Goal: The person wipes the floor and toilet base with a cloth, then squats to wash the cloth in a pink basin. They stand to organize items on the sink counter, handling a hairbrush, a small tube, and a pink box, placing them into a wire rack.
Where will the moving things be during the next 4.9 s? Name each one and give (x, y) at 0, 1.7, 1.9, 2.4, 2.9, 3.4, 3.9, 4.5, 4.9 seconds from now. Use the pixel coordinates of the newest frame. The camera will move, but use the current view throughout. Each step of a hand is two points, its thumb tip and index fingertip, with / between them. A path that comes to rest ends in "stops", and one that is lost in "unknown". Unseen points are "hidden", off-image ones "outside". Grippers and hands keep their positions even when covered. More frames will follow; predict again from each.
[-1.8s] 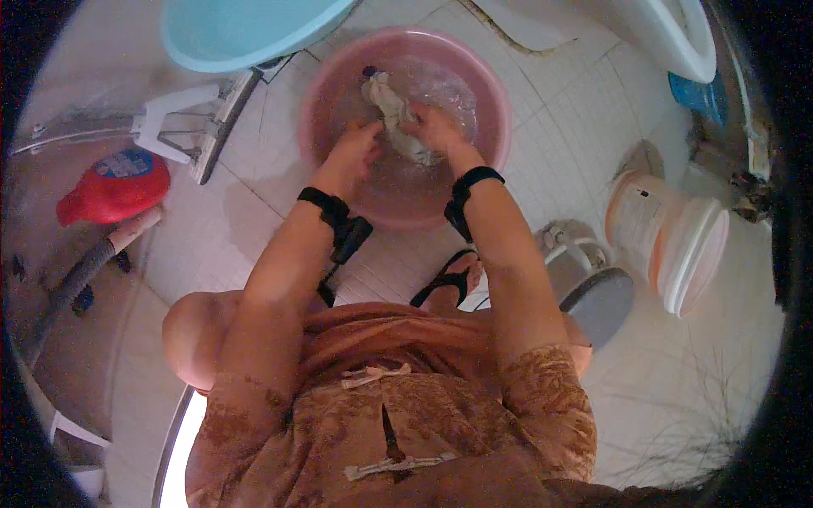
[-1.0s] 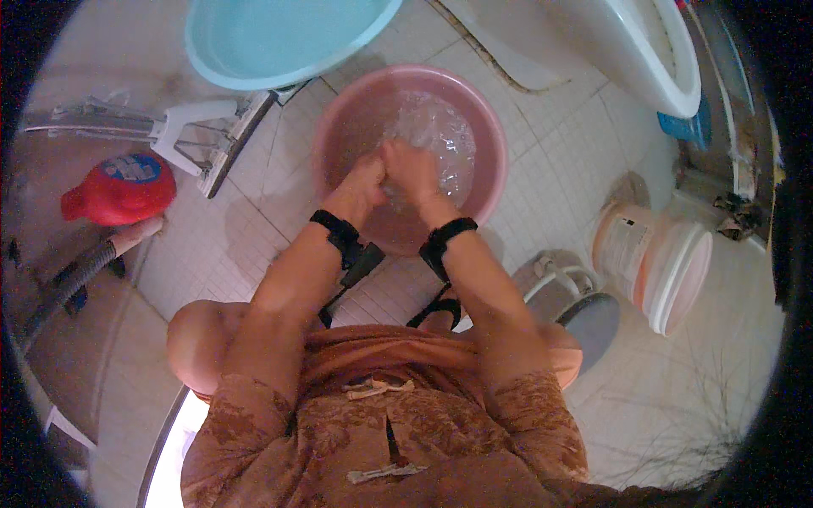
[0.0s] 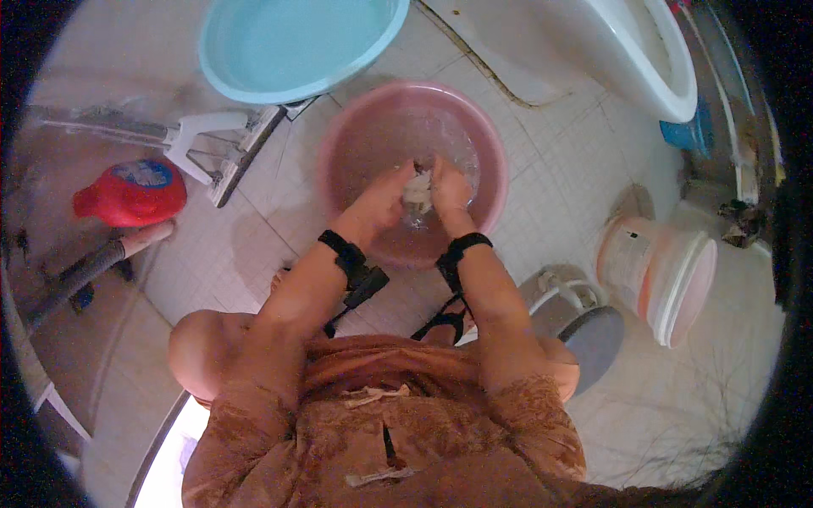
beige cloth: (418, 192) (405, 189) (391, 186) (396, 177) (402, 168) (417, 168) (404, 157) (423, 170) (434, 173)
left hand: (406, 165)/(417, 170) (388, 161)/(390, 165) (374, 161)/(383, 170) (388, 160)/(399, 163) (382, 150)/(381, 151) (394, 138)/(422, 148) (411, 159)/(414, 153) (437, 195)/(437, 198) (421, 188)/(417, 176)
right hand: (433, 163)/(439, 163) (428, 175)/(432, 176) (415, 179)/(421, 175) (379, 178)/(384, 178) (417, 186)/(428, 169) (435, 158)/(426, 147) (433, 155)/(436, 130) (419, 139)/(410, 131) (411, 150)/(409, 150)

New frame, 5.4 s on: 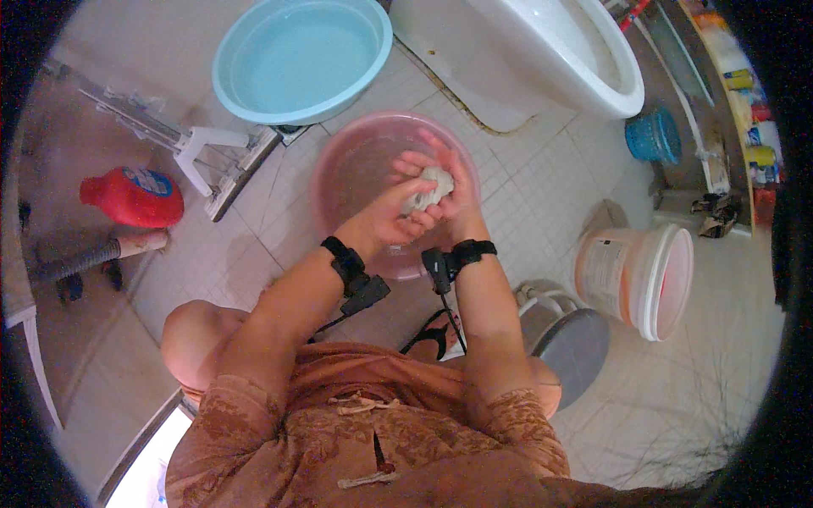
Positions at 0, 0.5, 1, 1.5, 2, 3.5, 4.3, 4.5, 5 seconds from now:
beige cloth: (431, 188) hidden hidden hidden (395, 171) hidden hidden hidden hidden
left hand: (433, 187)/(441, 199) (413, 210)/(411, 206) (401, 217)/(394, 205) (395, 209)/(394, 189) (388, 156)/(397, 162) unknown
right hand: (451, 148)/(422, 143) (408, 158)/(401, 169) (410, 178)/(409, 186) (404, 180)/(408, 183) (407, 163)/(400, 156) unknown

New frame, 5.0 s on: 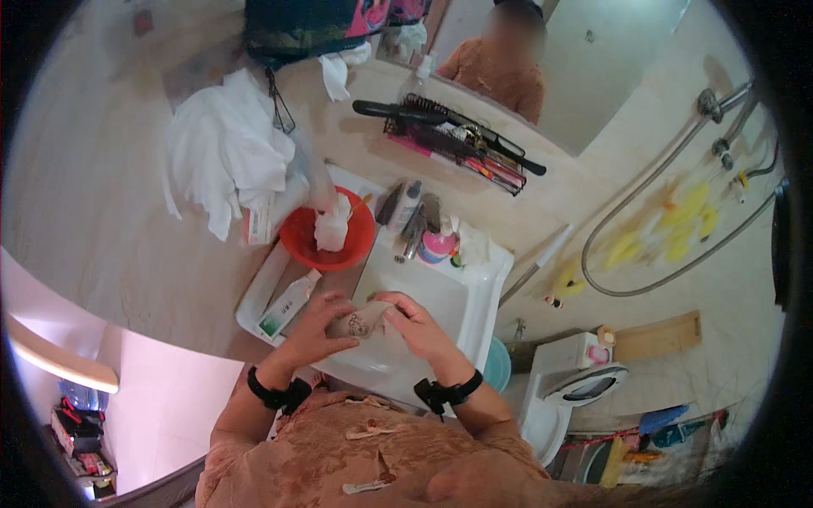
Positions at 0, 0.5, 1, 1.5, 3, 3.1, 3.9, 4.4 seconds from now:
beige cloth: (368, 325) (325, 315) (325, 314) (327, 315) (287, 296) stops
round hairbrush with brown handle: (451, 144) (451, 144) (471, 150) (467, 146) (329, 246) (330, 250) (349, 271) (370, 248)
black oval hairbrush: (399, 113) (399, 113) (399, 113) (399, 113) (399, 113) (399, 113) (395, 115) (339, 252)
left hand: (350, 335)/(346, 305) (320, 311)/(322, 298) (326, 309)/(328, 289) (328, 308)/(329, 292) (341, 268)/(350, 262) (341, 272)/(349, 266) (349, 291)/(360, 291) (356, 295)/(370, 289)
right hand: (388, 315)/(380, 305) (446, 242)/(444, 234) (509, 166)/(506, 159) (507, 165)/(504, 162) (371, 226)/(373, 212) (369, 200)/(371, 185) (368, 146)/(362, 127) (375, 340)/(355, 319)

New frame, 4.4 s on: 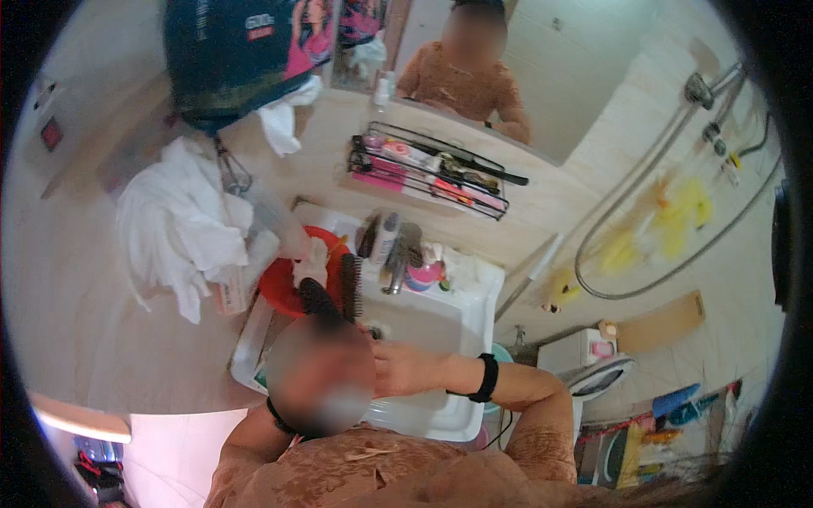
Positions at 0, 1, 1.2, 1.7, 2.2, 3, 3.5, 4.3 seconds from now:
round hairbrush with brown handle: (352, 292) (339, 289) (346, 289) (362, 332) (334, 334) (292, 336) (292, 330) (295, 329)
black oval hairbrush: (319, 305) (312, 301) (318, 302) (328, 340) (299, 350) (272, 360) (275, 357) (277, 355)
black wide comb: (480, 165) (491, 142) (377, 277) (329, 321) (296, 330) (282, 334) (289, 328) (292, 326)
small clear spray bottle: (380, 102) (380, 102) (380, 102) (380, 102) (390, 87) (381, 286) (369, 244) (369, 246)
left hand: (343, 345)/(358, 334) (349, 344)/(348, 330) (360, 336)/(365, 323) (355, 350)/(358, 354) (329, 371)/(329, 369) (302, 375)/(306, 374) (304, 370)/(309, 369) (306, 369)/(307, 363)
right hand: (368, 391)/(344, 375) (515, 209)/(516, 211) (417, 335)/(419, 339) (399, 148)/(413, 148) (372, 102)/(400, 100) (371, 293)/(380, 276) (360, 256)/(374, 246) (366, 260)/(370, 253)

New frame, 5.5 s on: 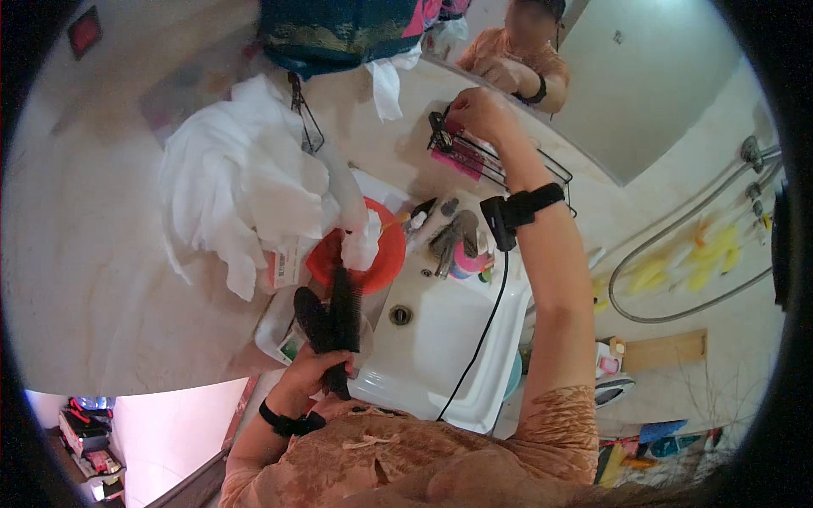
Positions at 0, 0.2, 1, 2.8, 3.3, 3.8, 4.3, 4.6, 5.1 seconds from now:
round hairbrush with brown handle: (343, 305) (334, 299) hidden (282, 326) stops
black oval hairbrush: (319, 334) (312, 335) (319, 335) (297, 310) stops
black wide comb: (347, 324) (337, 320) (332, 322) (304, 331) stops
small black lipstick tube: (438, 128) hidden hidden (414, 322) (411, 308) (453, 334) (462, 337) (455, 343) (454, 346)
left hand: (350, 354)/(350, 347) (342, 355)/(343, 350) (347, 359)/(344, 358) (380, 336)/(379, 313) (414, 313)/(405, 287) (381, 278)/(388, 266) (435, 345)/(439, 320) (455, 357)/(454, 336) (451, 362)/(453, 341)
right hand: (456, 115)/(455, 109) (429, 118)/(446, 108) (414, 86)/(417, 78) (430, 313)/(428, 296) (430, 319)/(416, 323) (467, 337)/(449, 342) (476, 345)/(456, 327) (470, 345)/(450, 336) (469, 330)/(443, 361)

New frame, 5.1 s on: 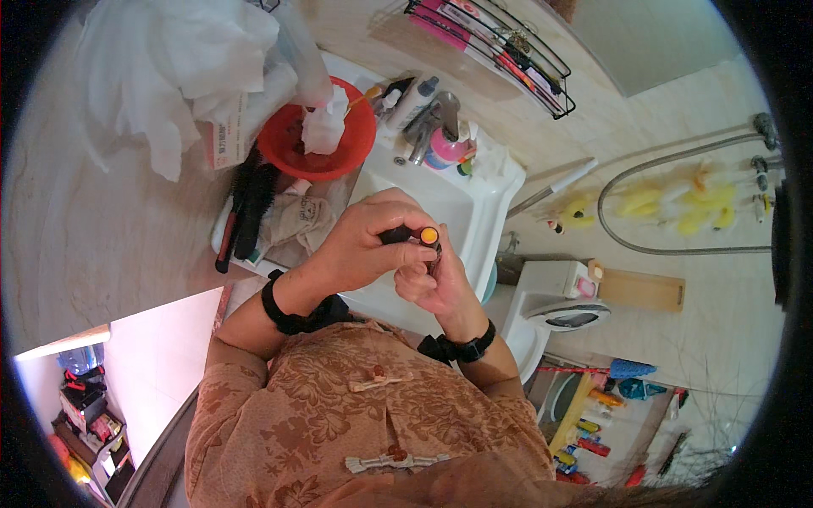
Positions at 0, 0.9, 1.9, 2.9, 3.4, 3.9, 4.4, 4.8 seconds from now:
small black lipstick tube: (429, 240) (409, 215) (394, 207) (347, 207) hidden hidden hidden hidden
translucent hair claw clip: (518, 43) (518, 43) (518, 43) (518, 43) (514, 45) (544, 8) (430, 100) hidden
left hand: (426, 258)/(428, 232) (400, 205)/(394, 200) (383, 200)/(391, 173) (348, 187)/(353, 181) (325, 197)/(328, 191) (329, 200)/(332, 192) (334, 184)/(346, 180) (358, 200)/(370, 182)
right hand: (447, 222)/(417, 257) (405, 229)/(422, 214) (397, 228)/(408, 219) (512, 127)/(509, 123) (521, 50)/(524, 40) (556, 28)/(559, 25) (456, 114)/(448, 116) (384, 193)/(394, 174)

